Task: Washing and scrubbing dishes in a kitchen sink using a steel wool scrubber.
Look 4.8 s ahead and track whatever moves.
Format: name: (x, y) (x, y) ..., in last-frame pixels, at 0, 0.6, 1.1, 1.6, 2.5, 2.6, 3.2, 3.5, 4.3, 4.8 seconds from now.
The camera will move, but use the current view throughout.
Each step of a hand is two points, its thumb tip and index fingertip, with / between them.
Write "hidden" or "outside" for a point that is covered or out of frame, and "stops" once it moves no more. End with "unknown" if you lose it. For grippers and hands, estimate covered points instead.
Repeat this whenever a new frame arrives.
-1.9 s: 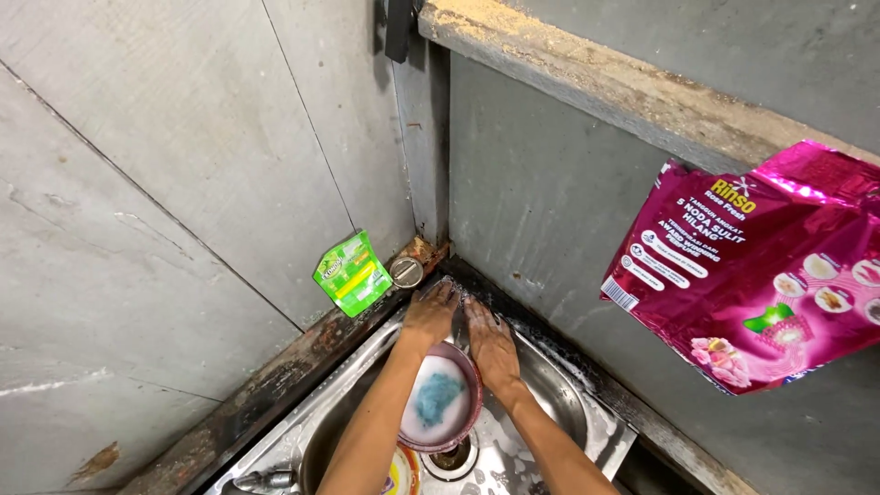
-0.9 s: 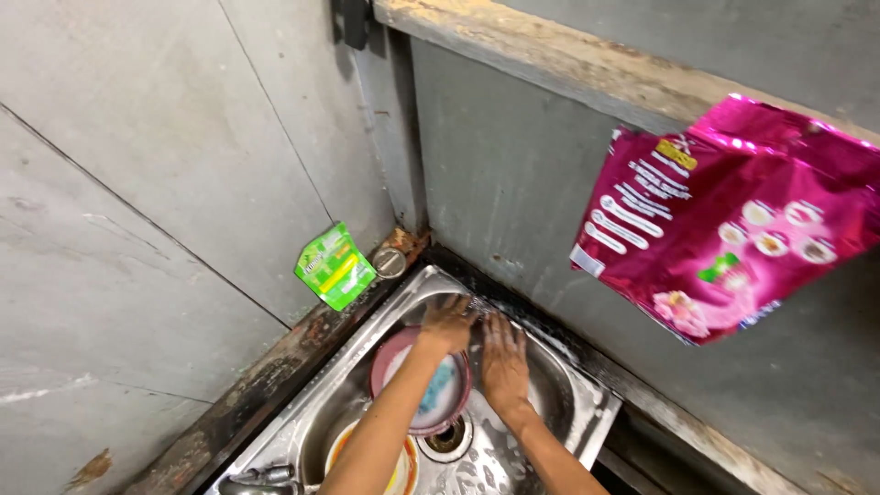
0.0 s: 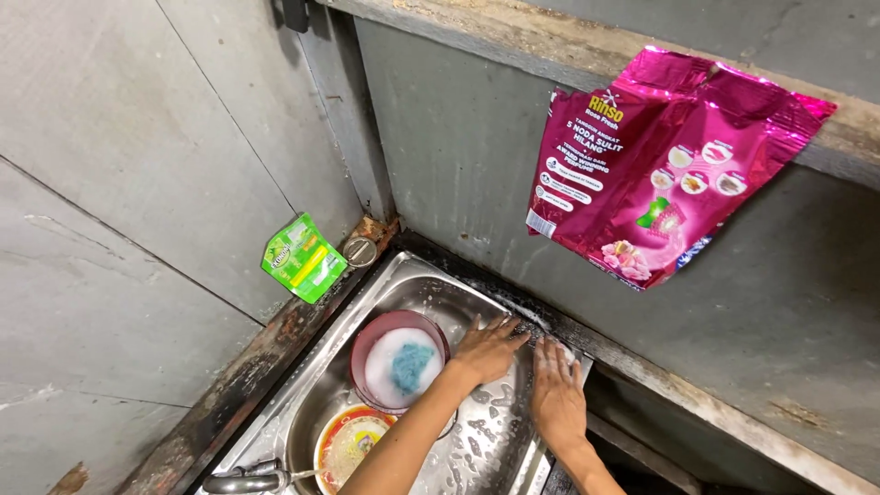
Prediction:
steel wool scrubber: (532, 331) (417, 276) (517, 332) (451, 285) (538, 341) (531, 339) (450, 311) (491, 316) (499, 323) (444, 294)
left hand: (501, 359)/(527, 334) (406, 303)/(415, 277) (497, 359)/(512, 338) (437, 313)/(446, 286) (501, 379)/(528, 342) (522, 381)/(526, 350) (470, 347)/(469, 312) (467, 347)/(470, 311) (461, 367)/(485, 324) (474, 333)/(466, 307)
right hand: (548, 386)/(544, 342) (440, 306)/(430, 284) (540, 374)/(536, 340) (464, 320)/(459, 288) (547, 392)/(541, 356) (545, 383)/(533, 347) (490, 367)/(463, 333) (516, 362)/(504, 332) (523, 366)/(507, 341) (475, 332)/(460, 302)

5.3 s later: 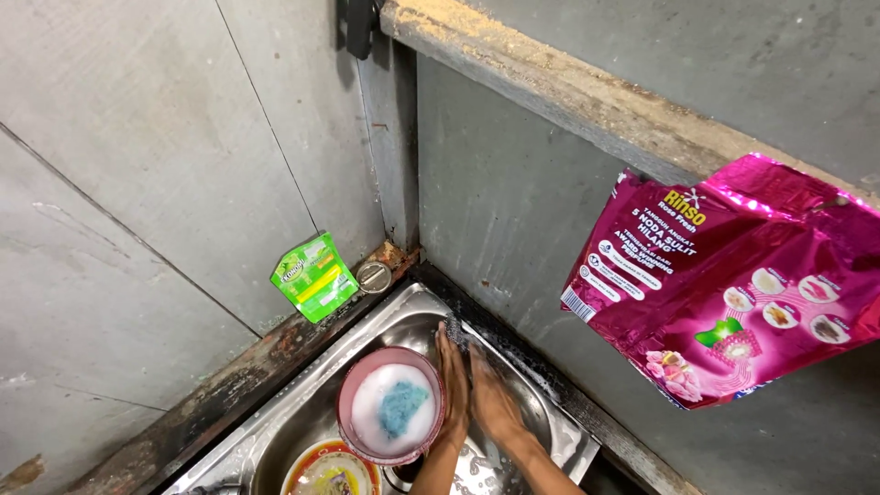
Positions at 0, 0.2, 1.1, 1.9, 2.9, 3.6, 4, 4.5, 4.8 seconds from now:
steel wool scrubber: (458, 334) (478, 347) (467, 351) (452, 334) (470, 347) (440, 332) (496, 374) (442, 338) (494, 371)
left hand: (474, 377)/(467, 345) (474, 388)/(477, 357) (449, 384)/(456, 343) (456, 372)/(453, 335) (466, 395)/(477, 359) (452, 354)/(430, 330) (461, 403)/(478, 368) (457, 417)/(481, 377) (460, 421)/(495, 381)
right hand: (494, 388)/(475, 344) (512, 416)/(497, 356) (502, 394)/(477, 362) (493, 402)/(471, 364) (492, 414)/(482, 380) (464, 386)/(447, 353) (507, 429)/(514, 405) (477, 400)/(459, 361) (518, 440)/(509, 407)

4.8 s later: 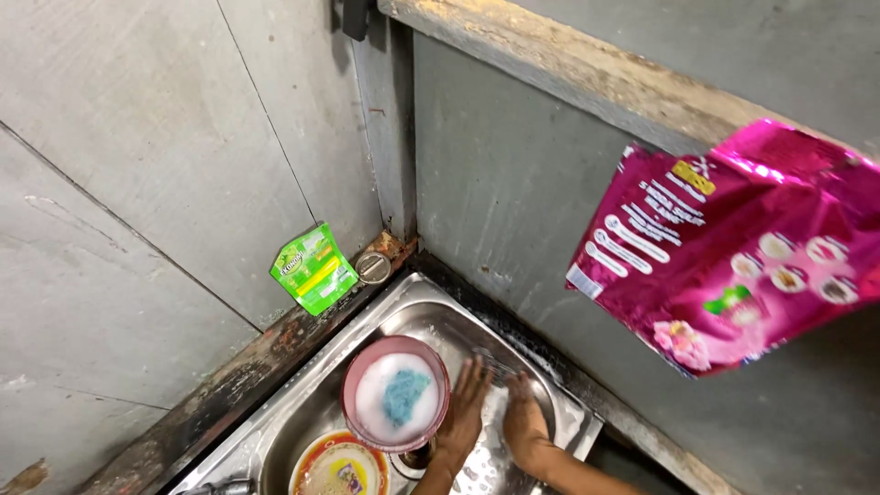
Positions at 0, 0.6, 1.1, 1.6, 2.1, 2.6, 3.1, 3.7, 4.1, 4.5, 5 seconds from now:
steel wool scrubber: (498, 370) (444, 346) (496, 364) (505, 402) outside outside stops
orange-rimmed plastic bowl with yellow label: (340, 470) (340, 470) (340, 470) (340, 470) (340, 470) (339, 488) (349, 480) outside outside outside outside
left hand: (466, 419)/(501, 379) (460, 373)/(474, 334) (461, 412)/(494, 367) (485, 426)/(498, 396) outside outside outside outside outside outside outside
right hand: (525, 438)/(515, 405) (470, 409)/(459, 374) (526, 430)/(529, 411) (503, 450)/(510, 432) outside (352, 484)/(356, 472) outside/(370, 448) outside/(411, 472) outside outside outside

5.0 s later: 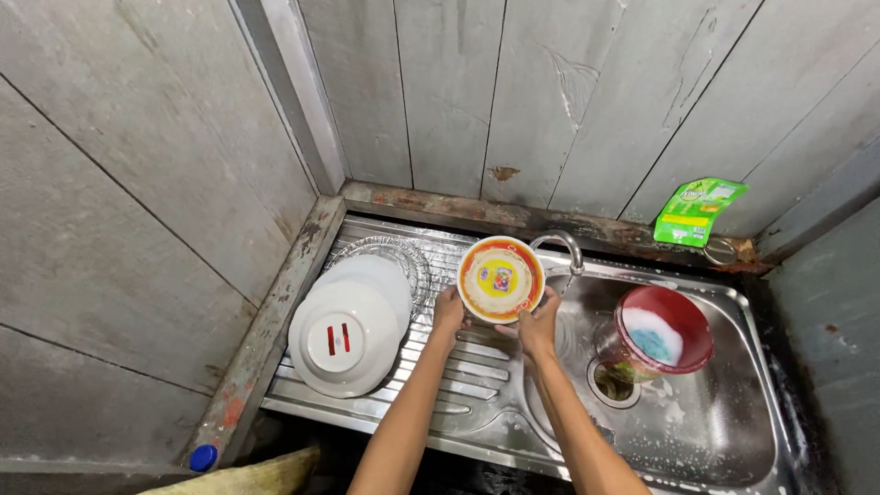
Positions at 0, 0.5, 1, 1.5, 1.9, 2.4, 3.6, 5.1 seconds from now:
steel wool scrubber: (597, 448) (597, 448) (597, 448) (597, 448) (597, 448) (597, 448) hidden (677, 429)
orange-rimmed plastic bowl with yellow label: (500, 279) (489, 304) (574, 349) (567, 342) (560, 342) (558, 348) (565, 337) (565, 337)
red plastic tub of suds with blue sponge: (663, 331) (663, 331) (663, 331) (663, 331) (663, 331) (663, 331) (645, 423) (624, 402)
left hand: (467, 290)/(472, 294) (445, 333)/(454, 334) (517, 350)/(530, 328) (540, 332)/(543, 311) (539, 328)/(543, 306) (535, 339)/(541, 315) (604, 413)/(594, 380) (678, 419)/(673, 418)
right hand: (519, 307)/(538, 286) (483, 330)/(498, 315) (597, 359)/(606, 347) (598, 371)/(608, 342) (586, 364)/(606, 333) (584, 372)/(609, 330) (686, 456)/(709, 428) (708, 442)/(705, 434)

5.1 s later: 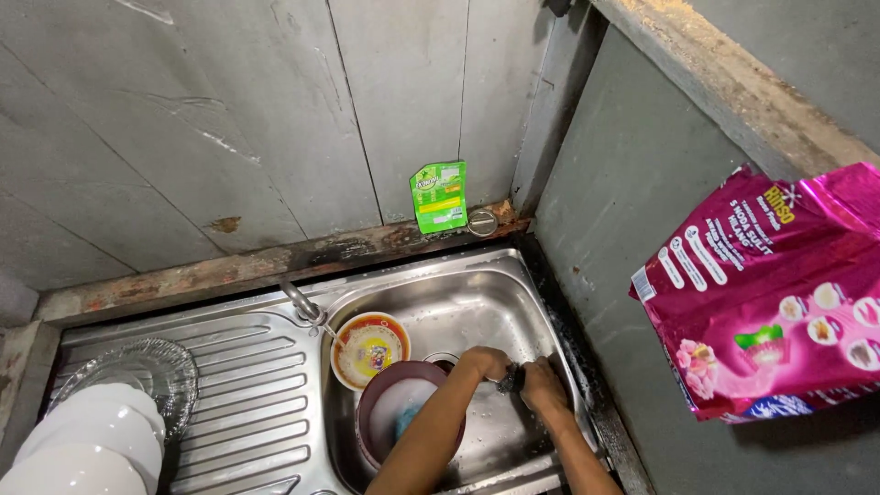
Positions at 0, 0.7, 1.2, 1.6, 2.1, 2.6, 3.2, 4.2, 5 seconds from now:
steel wool scrubber: (512, 378) (443, 323) (317, 372) (327, 347) (358, 316) (339, 321) (335, 328) (330, 322) (324, 326)
left hand: (499, 378)/(499, 376) (434, 338)/(432, 321) (332, 387)/(308, 366) (331, 361)/(317, 336) (352, 323)/(344, 313) (346, 328)/(333, 321) (324, 330)/(329, 322) (317, 323)/(316, 317) (328, 329)/(321, 314)
right hand: (526, 386)/(523, 379) (457, 322)/(452, 305) (345, 365)/(339, 351) (359, 339)/(359, 328) (361, 317)/(358, 308) (349, 309)/(339, 314) (351, 326)/(342, 322) (345, 317)/(331, 309) (343, 315)/(338, 317)

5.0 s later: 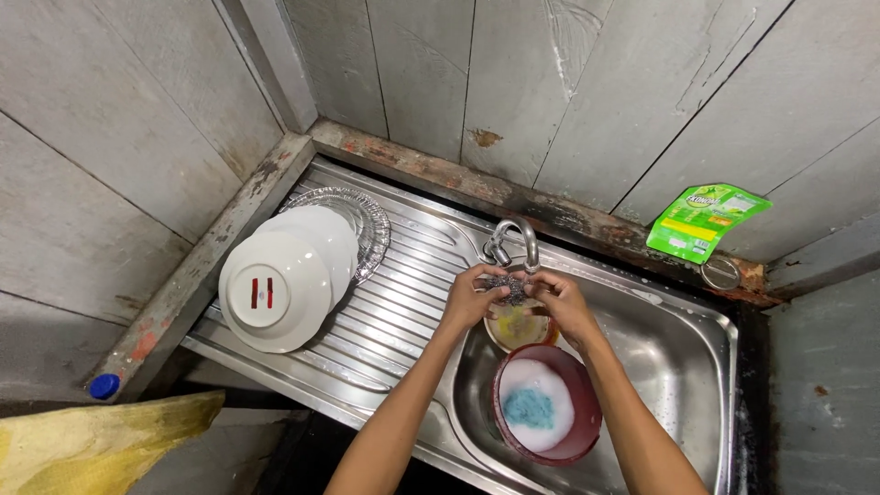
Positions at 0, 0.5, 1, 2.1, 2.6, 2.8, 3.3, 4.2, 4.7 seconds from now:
steel wool scrubber: (509, 286) (522, 283) (511, 282) (514, 280) (511, 286) (508, 283) (514, 291) (562, 265) (536, 274)
left hand: (507, 290)/(506, 273) (522, 306)/(507, 270) (503, 285)/(506, 267) (506, 283)/(504, 274) (506, 300)/(508, 270) (513, 297)/(515, 271) (512, 306)/(507, 265) (505, 265)/(502, 250) (526, 253)/(530, 241)
right hand: (526, 287)/(520, 286) (533, 287)/(530, 272) (526, 279)/(514, 279) (523, 288)/(520, 265) (513, 283)/(520, 284) (522, 278)/(514, 273) (526, 295)/(521, 281) (563, 277)/(578, 258) (538, 280)/(552, 258)

